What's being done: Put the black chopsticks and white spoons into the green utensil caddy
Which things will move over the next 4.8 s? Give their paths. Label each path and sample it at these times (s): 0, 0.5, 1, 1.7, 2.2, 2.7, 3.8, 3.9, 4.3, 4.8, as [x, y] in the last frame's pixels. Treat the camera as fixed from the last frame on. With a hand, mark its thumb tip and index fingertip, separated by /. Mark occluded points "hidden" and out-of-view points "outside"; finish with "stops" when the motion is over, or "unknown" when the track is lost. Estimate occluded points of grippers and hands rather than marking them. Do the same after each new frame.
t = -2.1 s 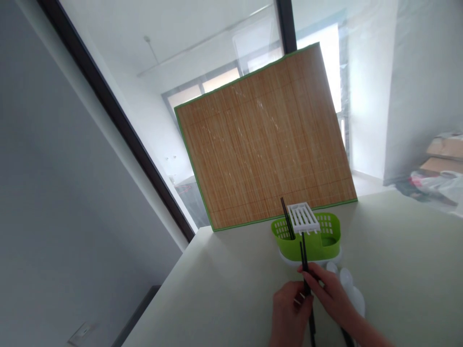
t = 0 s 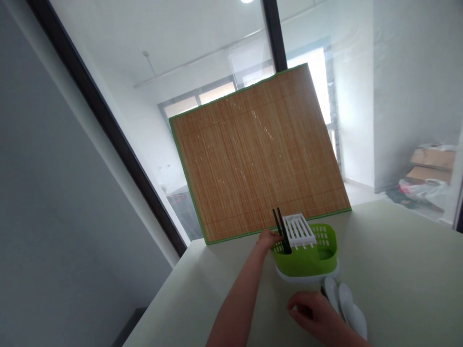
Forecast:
pair of black chopsticks: outside outside outside [299, 309] [299, 295] [308, 307] [293, 291] [275, 258] [271, 222] [279, 229]
right hand: [294, 314]/[289, 315] [295, 306]/[292, 310] [316, 267]/[313, 272] [301, 290]/[305, 299] [299, 293]/[294, 293] [304, 301]/[295, 297] [305, 292]/[297, 288] [305, 289]/[298, 287] [296, 310]/[293, 312] [297, 317]/[291, 318]

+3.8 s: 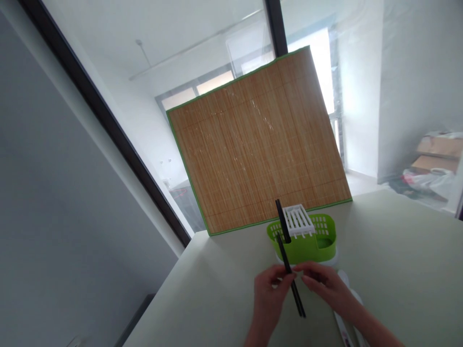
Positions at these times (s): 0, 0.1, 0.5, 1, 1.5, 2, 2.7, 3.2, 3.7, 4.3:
pair of black chopsticks: [291, 276] [273, 246] [270, 213] [279, 220] [281, 222] hidden hidden hidden hidden hidden
white spoon: [339, 319] [339, 319] [339, 319] [339, 319] [339, 319] [339, 319] [339, 319] [313, 299] [272, 217] [277, 227]
left hand: [292, 273]/[293, 269] [276, 246]/[276, 241] [272, 209]/[269, 208] [281, 222]/[279, 224] [281, 226]/[278, 228] [270, 235]/[271, 232] [301, 286]/[303, 282] [297, 270]/[299, 269] [262, 202]/[262, 201] [271, 219]/[270, 219]
right hand: [302, 277]/[295, 274] [303, 274]/[297, 273] [293, 293]/[291, 295] [295, 300]/[289, 300] [296, 300]/[289, 300] [300, 276]/[298, 282] [320, 265]/[324, 272] [304, 269]/[300, 267] [309, 264]/[306, 265] [332, 260]/[329, 264]

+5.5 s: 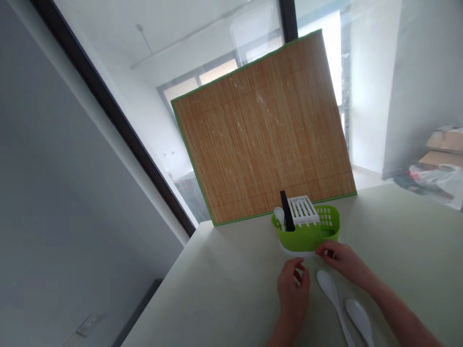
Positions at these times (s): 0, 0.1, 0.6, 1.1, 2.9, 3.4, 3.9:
white spoon: [336, 302] [329, 304] [324, 301] [271, 210] [276, 217] stops
white spoon: [363, 328] [363, 328] [363, 328] [363, 328] hidden [286, 273] [282, 271]
left hand: [306, 273]/[305, 264] [324, 289]/[314, 271] [308, 268]/[309, 271] [262, 198]/[260, 198] [276, 241]/[276, 234] [296, 265]/[296, 260] [284, 256]/[285, 255]
right hand: [323, 255]/[318, 256] [322, 254]/[316, 253] [319, 258]/[315, 259] [317, 271]/[324, 281] unknown

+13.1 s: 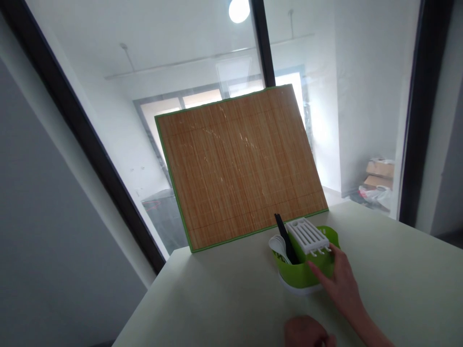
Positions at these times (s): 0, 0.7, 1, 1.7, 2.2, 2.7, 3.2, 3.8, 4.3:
bunch of white spoons: [280, 250] [282, 249] [286, 248] [267, 241] outside outside outside stops
left hand: [328, 331]/[331, 331] [284, 244]/[283, 242] [286, 243]/[284, 242] [249, 220]/[249, 221] [183, 332]/[182, 333] [190, 338]/[181, 344] [211, 288]/[196, 287] [289, 240]/[290, 238] [284, 231]/[286, 230]
right hand: [316, 263]/[330, 246] [316, 303]/[309, 300] [311, 307]/[304, 306] [310, 309]/[305, 311] [307, 318]/[303, 320] [309, 318]/[304, 320] [308, 318]/[303, 322] stops

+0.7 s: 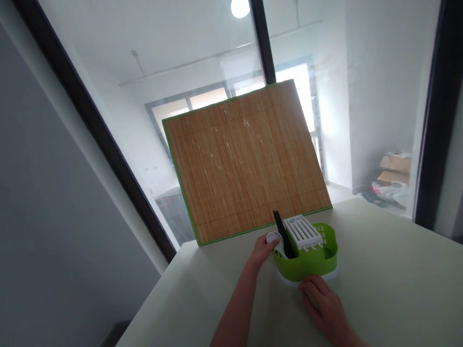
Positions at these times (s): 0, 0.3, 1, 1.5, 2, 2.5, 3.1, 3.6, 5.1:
bunch of white spoons: [277, 244] [280, 243] [254, 235] [184, 341] outside [181, 337] stops
bunch of black chopsticks: [284, 235] [284, 235] [284, 235] [284, 235] [284, 235] [284, 235] [284, 235] [282, 234] [224, 258]
left hand: [280, 239]/[280, 237] [281, 238]/[281, 237] [244, 216]/[245, 217] [188, 312]/[187, 313] [194, 317]/[187, 322] [212, 276]/[199, 274] [286, 235]/[288, 234] [281, 227]/[284, 226] [223, 236]/[225, 252]
right hand: [307, 294]/[300, 291] [302, 297]/[296, 296] [301, 300]/[297, 301] [298, 307]/[294, 309] [300, 307]/[295, 309] [299, 308]/[294, 311] [301, 309]/[294, 310] [301, 311]/[293, 311] [301, 315]/[293, 316]

